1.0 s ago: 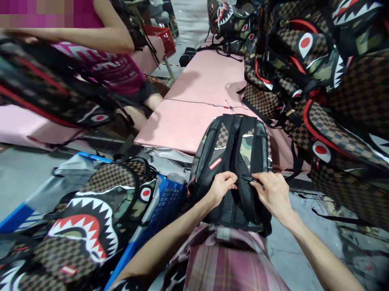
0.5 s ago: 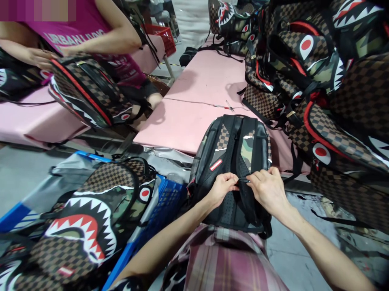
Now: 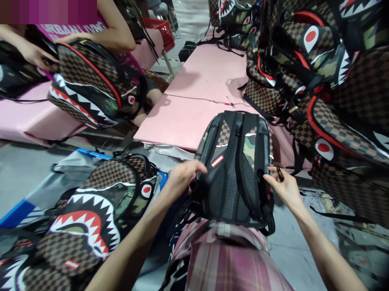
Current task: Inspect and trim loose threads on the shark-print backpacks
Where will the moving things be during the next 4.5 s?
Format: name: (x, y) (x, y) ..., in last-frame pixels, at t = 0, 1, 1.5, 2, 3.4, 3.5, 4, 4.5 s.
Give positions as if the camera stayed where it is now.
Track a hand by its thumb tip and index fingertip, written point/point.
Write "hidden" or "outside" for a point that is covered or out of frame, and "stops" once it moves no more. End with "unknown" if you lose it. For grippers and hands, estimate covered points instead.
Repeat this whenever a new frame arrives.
shark-print backpack with black padded back: (235, 167) (235, 170) (235, 168) (236, 168) (242, 145) (243, 142) (244, 136) (242, 141)
small black thread snips: (280, 174) (272, 180) (272, 180) (269, 193) (280, 128) (281, 127) (274, 120) (268, 114)
left hand: (213, 174)/(214, 183) (218, 181)/(224, 180) (251, 192)/(245, 183) (253, 191)/(246, 194) (251, 96)/(254, 95) (260, 98)/(262, 97) (258, 108)/(261, 110) (257, 113)/(257, 116)
right hand: (265, 176)/(267, 169) (258, 187)/(256, 180) (255, 185)/(255, 178) (258, 198)/(258, 192) (272, 127)/(272, 129) (273, 128)/(272, 129) (274, 131)/(273, 125) (267, 115)/(268, 115)

